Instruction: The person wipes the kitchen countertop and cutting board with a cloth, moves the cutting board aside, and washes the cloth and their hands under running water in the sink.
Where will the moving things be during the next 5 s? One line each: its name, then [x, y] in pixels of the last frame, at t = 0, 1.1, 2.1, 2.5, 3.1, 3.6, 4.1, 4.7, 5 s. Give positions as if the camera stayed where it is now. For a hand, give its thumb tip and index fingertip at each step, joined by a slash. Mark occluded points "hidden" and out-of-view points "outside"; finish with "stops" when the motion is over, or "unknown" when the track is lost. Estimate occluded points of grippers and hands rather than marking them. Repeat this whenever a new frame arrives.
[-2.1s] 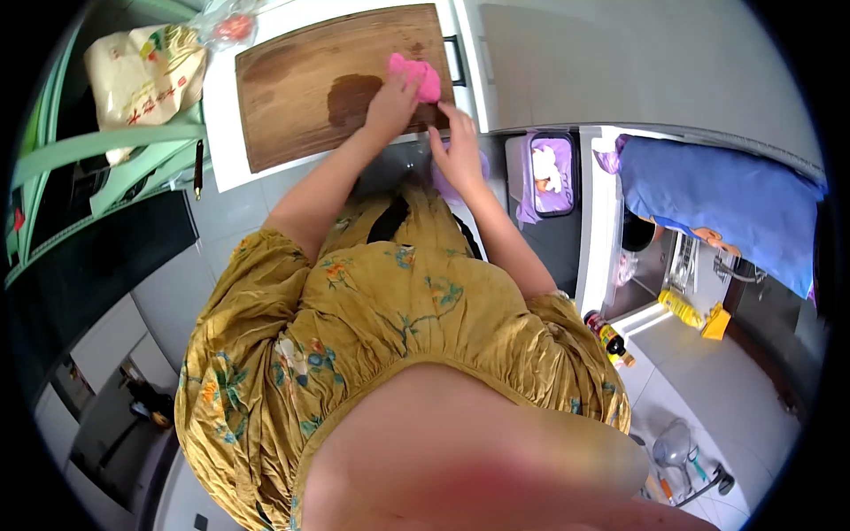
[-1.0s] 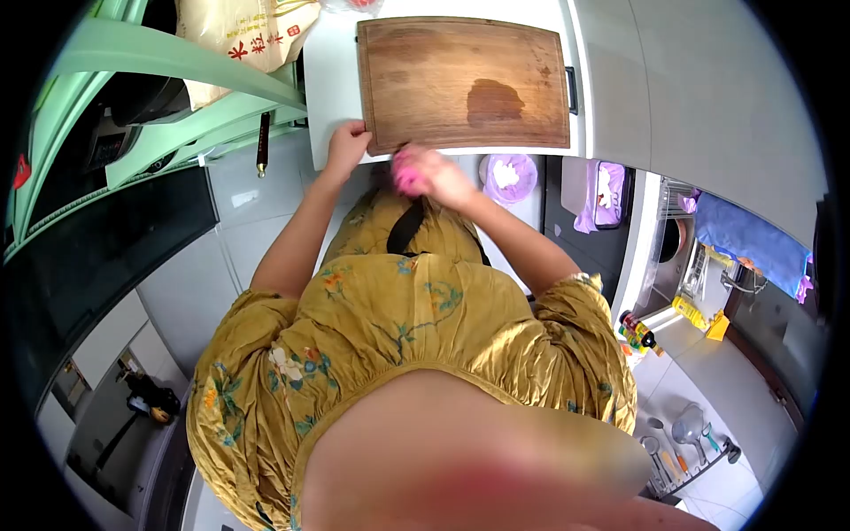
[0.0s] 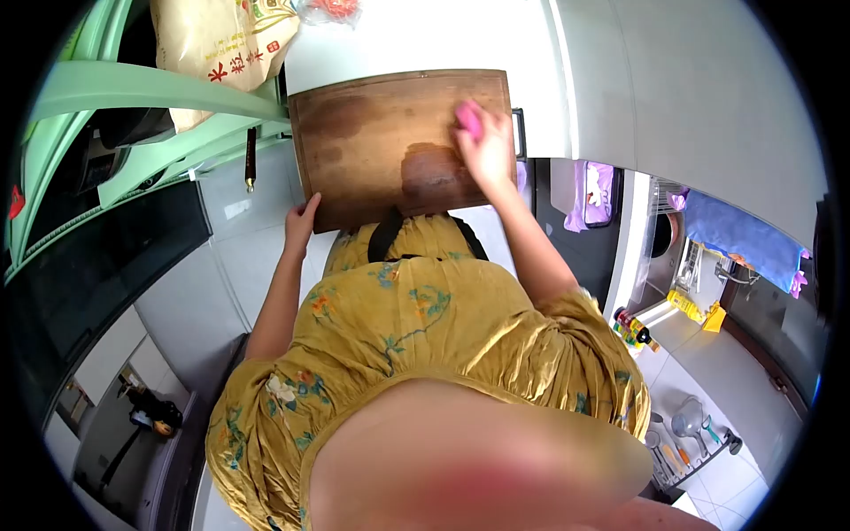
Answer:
pink cloth: [469, 121] [381, 42] [443, 2] [525, 14] [482, 3] [506, 7] [479, 31] [463, 10] [483, 4]
left hand: [315, 196]/[316, 207] [351, 107]/[332, 81] stops
right hand: [466, 132]/[475, 109] [395, 46]/[396, 37] [440, 19]/[445, 1] [495, 22]/[501, 15] [469, 20]/outside [495, 23]/[502, 5] [474, 35]/[471, 13] [449, 29]/[442, 11] [478, 19]/[477, 4]

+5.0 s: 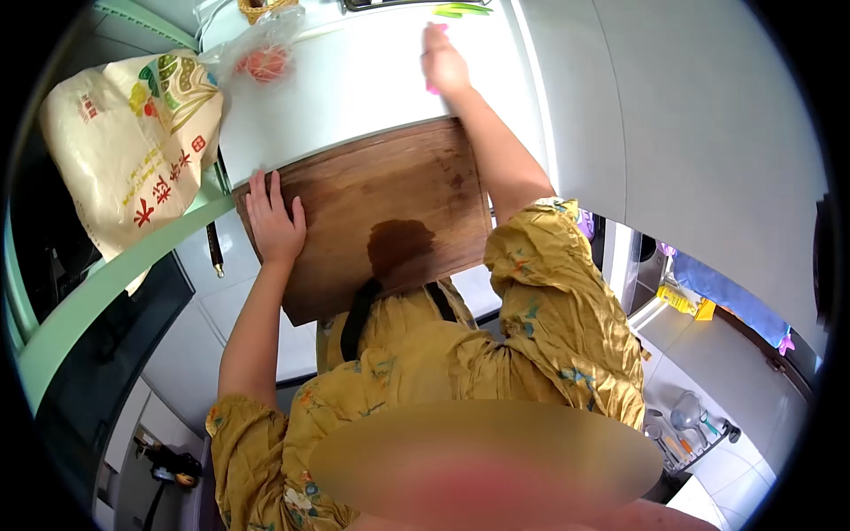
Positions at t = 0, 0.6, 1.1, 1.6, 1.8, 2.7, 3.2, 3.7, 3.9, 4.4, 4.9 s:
pink cloth: [437, 32] [519, 284] [522, 126] [544, 170] [535, 201] [529, 185] [530, 187] [529, 177] [529, 182] [529, 176] [527, 175]
right hand: [432, 53]/[429, 33] [536, 257]/[539, 248] [518, 143]/[527, 124] [554, 185]/[553, 173] [539, 146]/[541, 131] [533, 149]/[535, 146] [531, 147]/[533, 144] [529, 139]/[532, 135] [531, 150]/[533, 146] [528, 137]/[527, 133] [528, 136]/[528, 134]

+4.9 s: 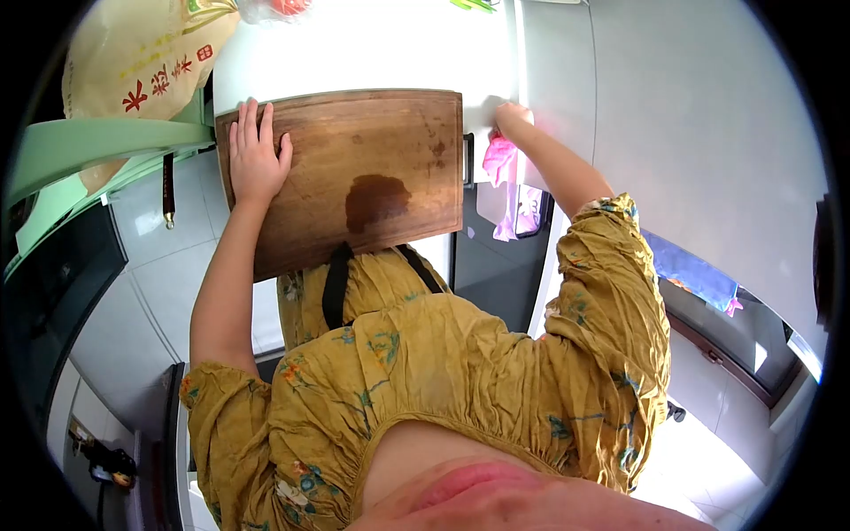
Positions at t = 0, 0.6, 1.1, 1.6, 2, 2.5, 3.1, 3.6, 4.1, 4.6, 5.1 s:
pink cloth: [498, 157] [497, 159] [494, 189] [506, 177] [498, 187] [492, 184] [492, 184] [491, 185] [492, 185] [492, 185] [504, 124]
wooden cutting board: [345, 178] [343, 178] [342, 176] [341, 175] [341, 173] [349, 160] stops
left hand: [283, 133]/[269, 103] [284, 132]/[268, 104] [287, 131]/[273, 103] [287, 133]/[274, 104] [287, 133]/[273, 104] [497, 134]/[495, 130] [514, 134]/[512, 129] [513, 131]/[510, 127] [515, 131]/[511, 125] [514, 126]/[512, 121] [511, 117]/[511, 119]
right hand: [505, 122]/[504, 121] [507, 141]/[507, 129] [501, 174]/[507, 149] [504, 163]/[510, 140] [502, 180]/[511, 171] [502, 169]/[501, 164] [499, 166]/[498, 161] [499, 166]/[497, 160] [499, 166]/[497, 159] [499, 166]/[497, 160] [512, 171]/[527, 162]

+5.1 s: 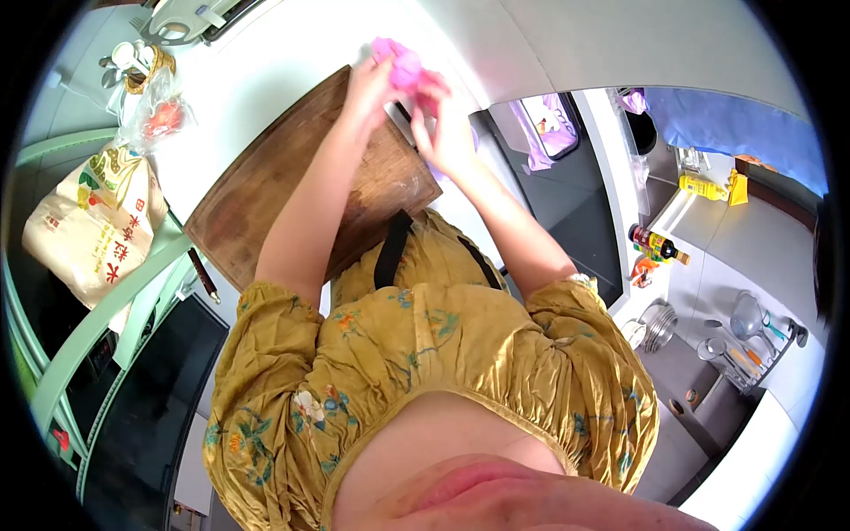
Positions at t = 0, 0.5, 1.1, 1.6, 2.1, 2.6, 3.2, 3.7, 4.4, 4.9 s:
pink cloth: [398, 64] [437, 86] [426, 15] [509, 172] [399, 74] [359, 24] [454, 145] [305, 95] [200, 225] [303, 212]
left hand: [396, 53]/[405, 52] [448, 102]/[449, 87] [433, 33]/[430, 11] [497, 166]/[505, 161] [392, 141]/[382, 110] [258, 245]/[228, 238] [259, 247]/[227, 243] [260, 307]/[251, 302] [245, 305]/[262, 286] [262, 297]/[269, 287]
right hand: [420, 113]/[424, 92] [474, 198]/[471, 193] [506, 206]/[500, 206] [499, 188]/[495, 185] [387, 72]/[388, 52] [350, 23]/[357, 3] [472, 132]/[463, 119] [288, 128]/[284, 97] [209, 239]/[190, 227] [325, 226]/[300, 216]

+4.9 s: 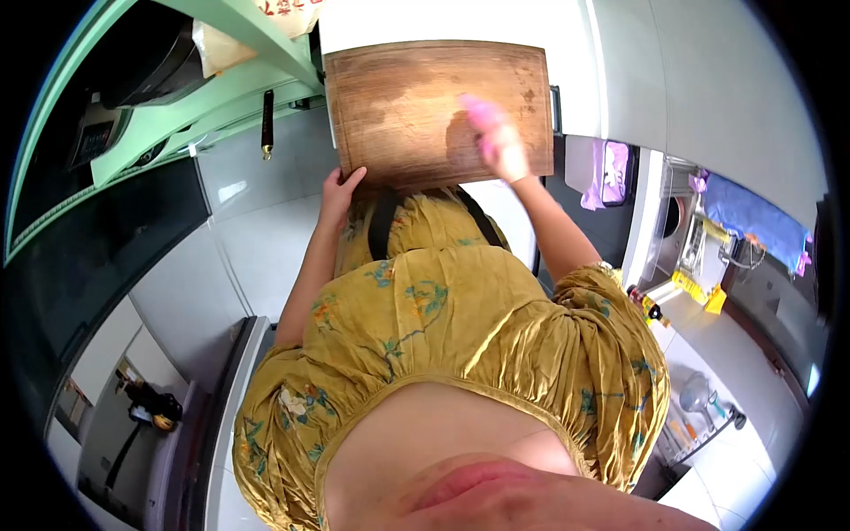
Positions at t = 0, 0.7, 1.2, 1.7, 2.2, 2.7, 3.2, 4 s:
pink cloth: [481, 114] [573, 178] [398, 63] [380, 33] outside outside [587, 136] [607, 134]
wooden cutting board: [440, 113] [440, 115] [448, 110] [444, 112] [448, 110] [449, 107] [452, 109] [475, 99]
left hand: [358, 166]/[359, 165] [353, 157]/[357, 163] [371, 111]/[357, 83] [383, 88]/[359, 61] [384, 87]/[362, 59] [386, 86]/[365, 59] [385, 90]/[365, 63] [373, 110]/[368, 108]
right hand: [489, 136]/[478, 115] [560, 180]/[571, 168] [403, 107]/[398, 74] [397, 42]/[381, 22] [543, 11]/outside outside [569, 159]/[579, 138] [601, 121]/[601, 130]

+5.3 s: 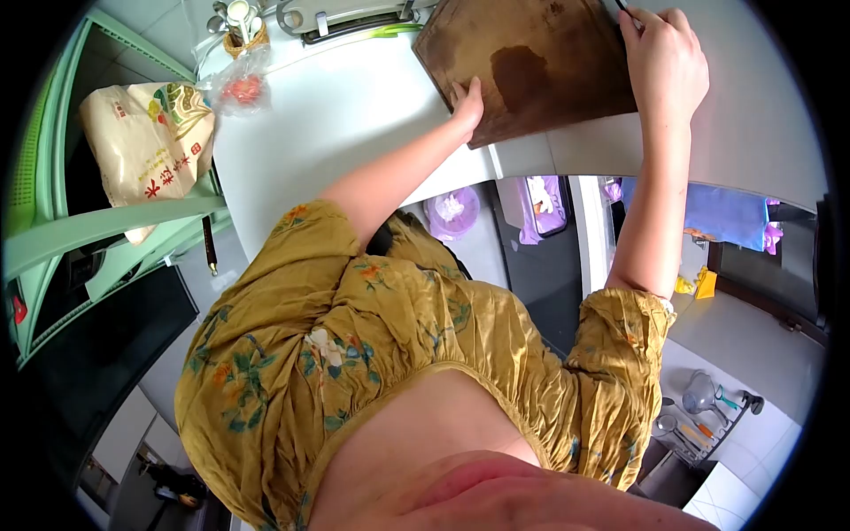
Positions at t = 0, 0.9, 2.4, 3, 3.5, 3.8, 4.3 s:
pink cloth: hidden [639, 45] [239, 195] [232, 236] [402, 186] [481, 185] [302, 220]
left hand: [477, 76]/[453, 79] [506, 50]/[473, 29] [249, 253]/[238, 242] [245, 274]/[226, 254] [315, 280]/[303, 252] [299, 273]/[286, 251] [286, 302]/[271, 289]
right hand: [632, 17]/[640, 24] [644, 47]/[646, 38] [256, 205]/[244, 196] [252, 250]/[236, 240] [415, 210]/[402, 193] [468, 198]/[478, 177] [304, 246]/[296, 230]

